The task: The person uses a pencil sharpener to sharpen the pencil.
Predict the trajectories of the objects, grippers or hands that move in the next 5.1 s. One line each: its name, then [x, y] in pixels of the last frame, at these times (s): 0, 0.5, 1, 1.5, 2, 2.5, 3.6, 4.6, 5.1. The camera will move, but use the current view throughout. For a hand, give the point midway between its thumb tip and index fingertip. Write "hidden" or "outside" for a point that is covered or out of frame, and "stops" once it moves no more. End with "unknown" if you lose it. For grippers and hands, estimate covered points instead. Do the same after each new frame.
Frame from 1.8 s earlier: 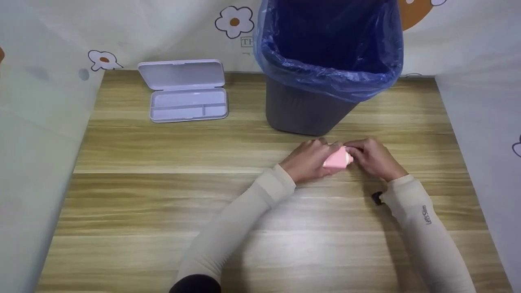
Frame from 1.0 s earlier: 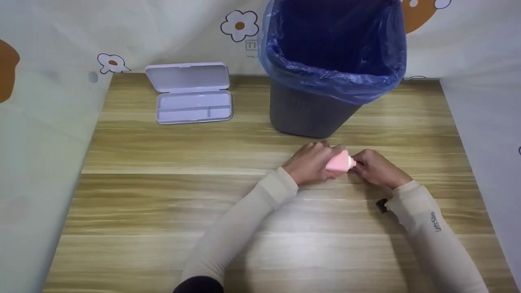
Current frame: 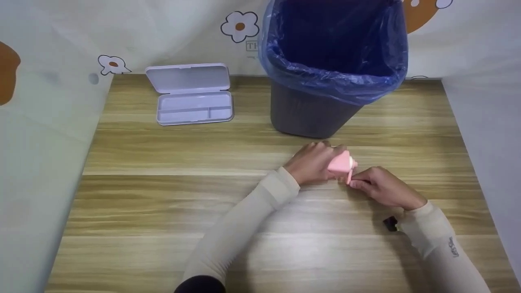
right hand: [346, 189] [353, 191] [354, 187] [357, 176] [357, 158] [351, 148] [344, 159] [342, 183] [347, 190]

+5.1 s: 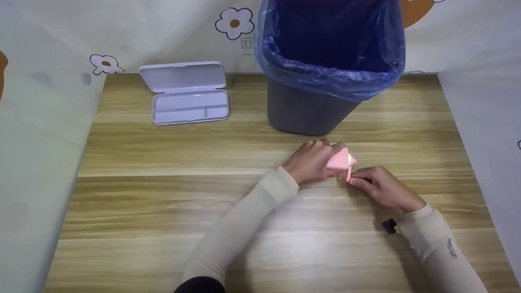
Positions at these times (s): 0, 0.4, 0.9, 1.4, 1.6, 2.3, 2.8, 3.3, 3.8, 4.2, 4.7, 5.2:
right hand: [346, 186] [352, 183] [356, 162] [348, 145] [346, 148] [344, 162] [344, 174] [341, 181] [348, 186] [355, 163] [354, 151] [343, 157]

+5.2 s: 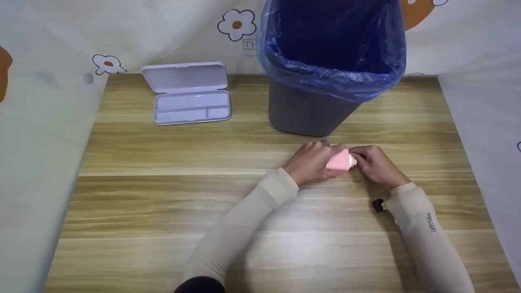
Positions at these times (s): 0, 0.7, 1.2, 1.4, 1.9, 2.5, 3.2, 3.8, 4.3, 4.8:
right hand: [344, 158] [344, 176] [343, 185] [347, 187] [356, 167] [348, 148] [344, 163] [343, 179] [346, 187] [353, 178]

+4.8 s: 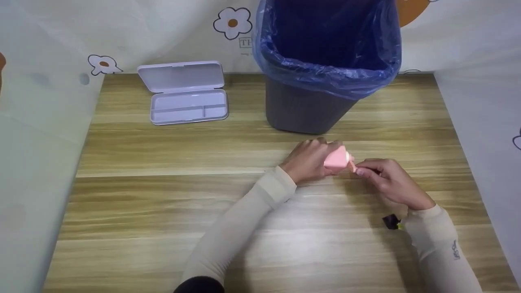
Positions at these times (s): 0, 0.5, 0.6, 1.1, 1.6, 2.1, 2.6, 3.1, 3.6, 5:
right hand: [351, 175] [353, 156] [352, 151] [341, 151] [344, 167] [340, 179] [349, 178] [353, 159] [351, 147] [345, 170]

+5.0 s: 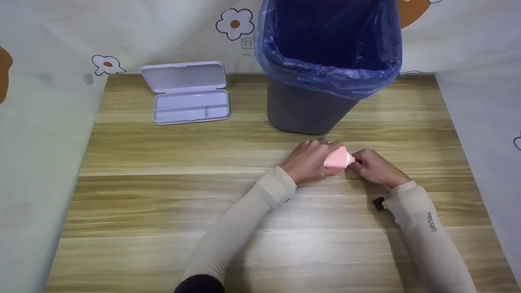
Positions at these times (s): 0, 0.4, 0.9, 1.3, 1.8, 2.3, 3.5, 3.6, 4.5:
red pencil: hidden hidden [312, 158] [312, 158] [307, 158] [307, 158] [303, 158] [303, 158] [289, 145]
left hand: [338, 161] [337, 161] [329, 155] [310, 150] [307, 161] [308, 163] [299, 162] [299, 162] [277, 148]
right hand: [345, 170] [342, 170] [340, 155] [329, 159] stops

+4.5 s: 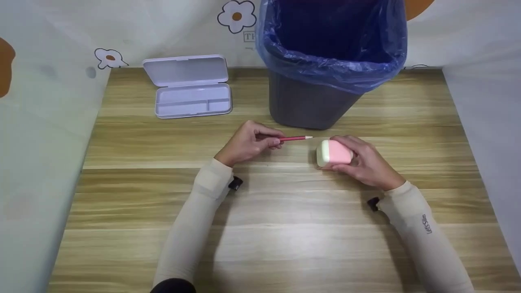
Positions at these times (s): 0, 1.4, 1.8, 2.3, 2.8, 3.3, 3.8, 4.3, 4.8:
red pencil: [290, 139] [218, 94] [206, 91] [207, 90] [209, 94] stops
left hand: [279, 142] [211, 98] [199, 94] [197, 93] [195, 93] [232, 104] [292, 137] [313, 156] [310, 159]

